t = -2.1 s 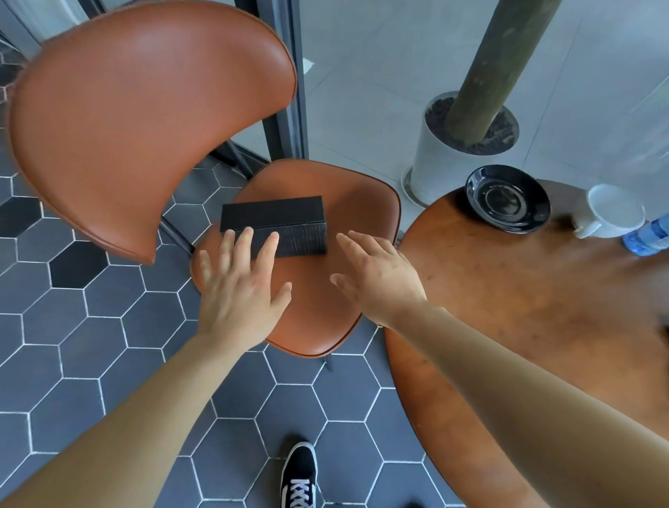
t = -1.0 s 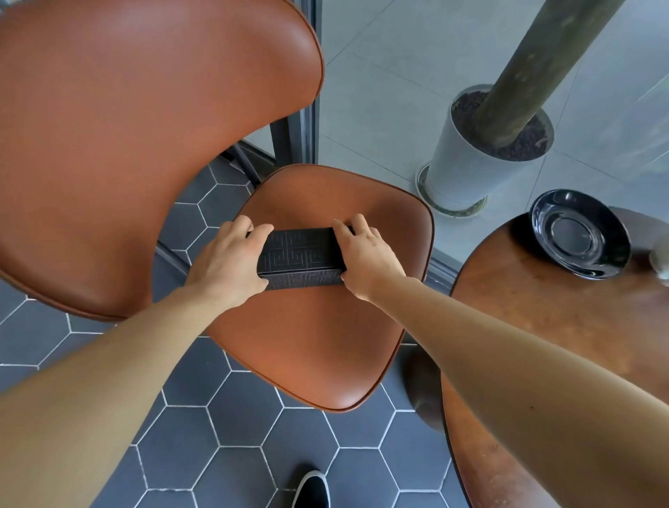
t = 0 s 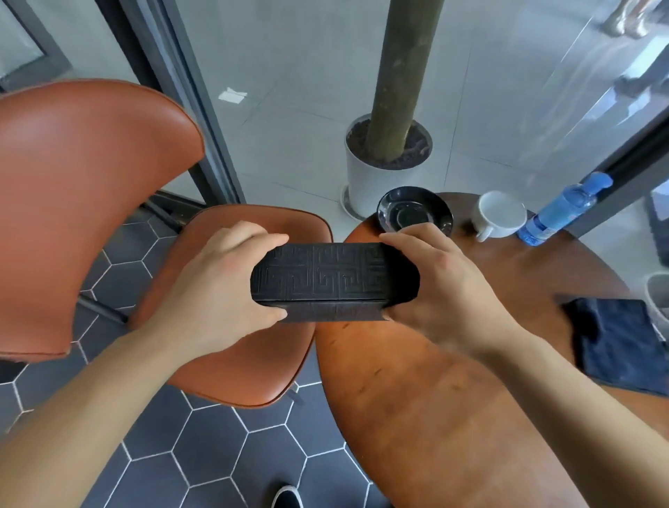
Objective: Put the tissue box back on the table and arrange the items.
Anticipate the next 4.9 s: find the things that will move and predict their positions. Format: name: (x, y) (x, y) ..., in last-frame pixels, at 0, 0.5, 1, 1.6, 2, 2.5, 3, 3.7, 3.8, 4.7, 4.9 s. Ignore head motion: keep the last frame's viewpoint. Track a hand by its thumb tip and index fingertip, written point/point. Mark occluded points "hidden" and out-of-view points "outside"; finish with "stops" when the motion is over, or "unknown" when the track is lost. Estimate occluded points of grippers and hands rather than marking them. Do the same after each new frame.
black patterned tissue box: (333, 281) (539, 282) (601, 256) (606, 258) (600, 259) stops
black saucer: (415, 212) (415, 212) (415, 212) (415, 212) (415, 212) (415, 212) (415, 218) (421, 291) (422, 291) (407, 294) (390, 300)
left hand: (281, 313)/(285, 238) (489, 296)/(492, 226) (567, 272)/(559, 214) (588, 269)/(574, 215) (559, 263)/(530, 231) (406, 328)/(378, 299) (402, 332)/(378, 296) (389, 319)/(368, 307) (387, 315)/(367, 304) (377, 299)/(363, 288) (356, 306)/(345, 295)
right hand: (386, 311)/(378, 240) (594, 313)/(587, 244) (646, 278)/(631, 224) (654, 277)/(642, 225) (632, 268)/(639, 226) (478, 273)/(471, 256) (442, 237)/(438, 243) (458, 308)/(454, 309) (465, 306)/(459, 307) (474, 346)/(488, 312) (474, 347)/(488, 313)

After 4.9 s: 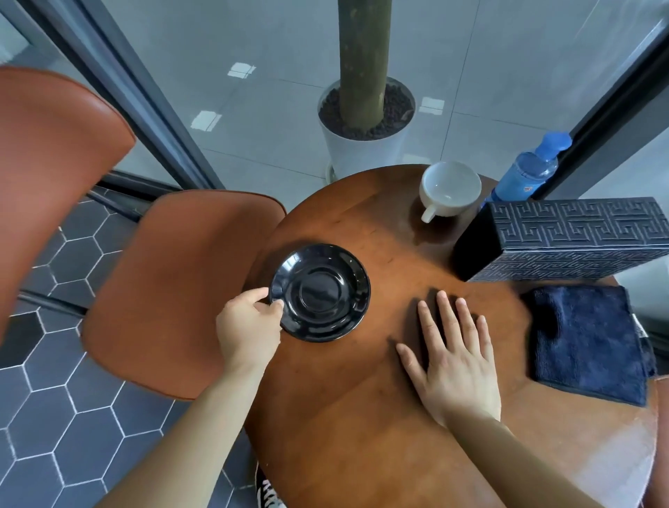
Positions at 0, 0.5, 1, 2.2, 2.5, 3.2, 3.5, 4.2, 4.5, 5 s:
black saucer: (320, 292) (286, 291) (287, 290) (286, 281) stops
white cup: (450, 189) (450, 189) (450, 189) (450, 189) (450, 189) (448, 188) (446, 187) (316, 241) (293, 259) (287, 263)
left hand: (275, 301)/(267, 288) (243, 301)/(239, 291) (244, 303)/(239, 293) (346, 389)/(336, 351) stops
right hand: (404, 344)/(429, 304) (404, 345)/(428, 306) (404, 346)/(429, 306) (404, 343)/(428, 303) (407, 324)/(422, 299) (420, 206)/(429, 215) (432, 205)/(423, 217) (342, 266)/(344, 274) (322, 273)/(327, 285) (315, 289)/(317, 284)

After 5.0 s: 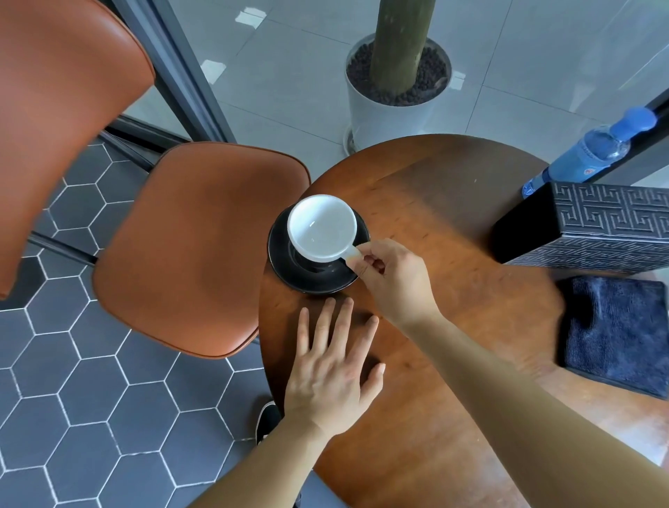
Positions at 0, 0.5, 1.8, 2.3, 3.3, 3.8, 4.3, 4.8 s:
white cup: (322, 228) (320, 229) (315, 229) (305, 233) (309, 236) stops
left hand: (376, 362)/(365, 319) (373, 360)/(360, 317) (342, 258)/(355, 279) (299, 273)/(299, 272) (295, 274)/(292, 270) (316, 306)/(303, 289) (418, 327)/(401, 286) (422, 329)/(403, 286)
right hand: (353, 257)/(354, 253) (414, 290)/(433, 253) (418, 291)/(433, 257) (418, 291)/(434, 258) (417, 291)/(434, 258) (418, 290)/(434, 256) (468, 289)/(455, 269) (492, 244)/(481, 222)

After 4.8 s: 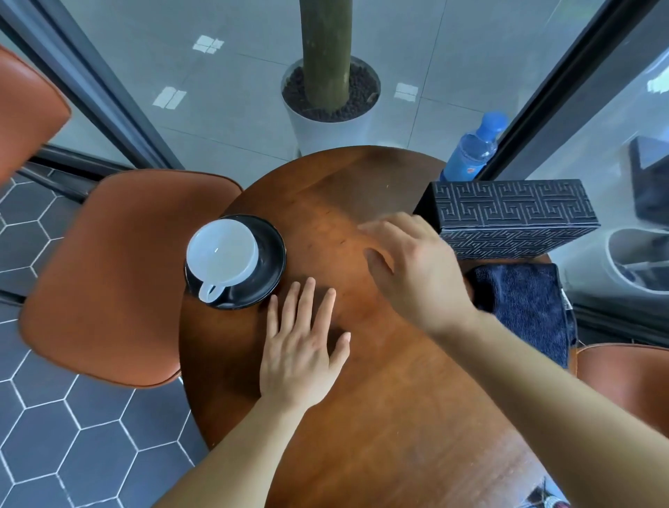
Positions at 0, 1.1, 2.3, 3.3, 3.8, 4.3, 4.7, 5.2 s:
black patterned tissue box: (507, 218) (507, 218) (507, 218) (501, 220) (427, 253) (417, 261) (421, 225) (420, 197)
blue-capped plastic bottle: (473, 153) (395, 149) (333, 163) stops
left hand: (342, 332)/(324, 292) (342, 331)/(323, 294) (343, 330)/(323, 293) (457, 182)/(459, 210) (356, 240)/(355, 230) (404, 297)/(382, 253) (395, 259)/(390, 221) (397, 224)/(405, 186)
right hand: (378, 243)/(367, 224) (416, 108)/(412, 98) (362, 167)/(380, 147) (551, 191)/(565, 198) (486, 260)/(513, 257) (431, 310)/(451, 263) (442, 268)/(457, 229) (440, 235)/(458, 193)

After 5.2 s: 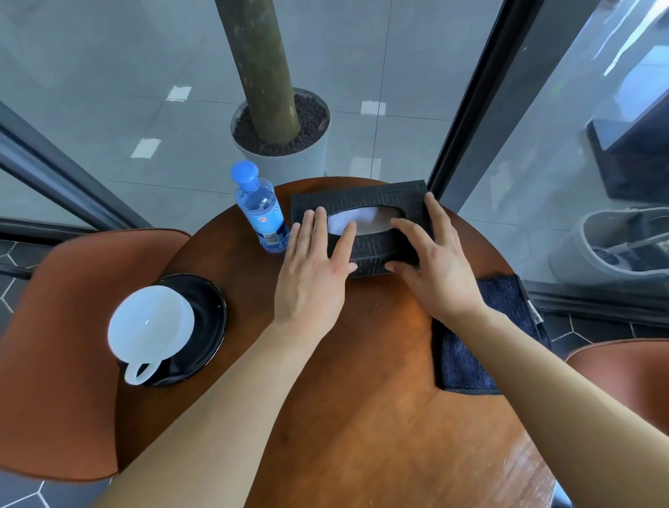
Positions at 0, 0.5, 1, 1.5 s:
black patterned tissue box: (362, 227) (356, 214) stops
left hand: (342, 259)/(342, 219) (317, 247)/(333, 211) (315, 243)/(331, 205) (323, 246)/(328, 205)
right hand: (390, 264)/(399, 217) (382, 245)/(418, 188) stops

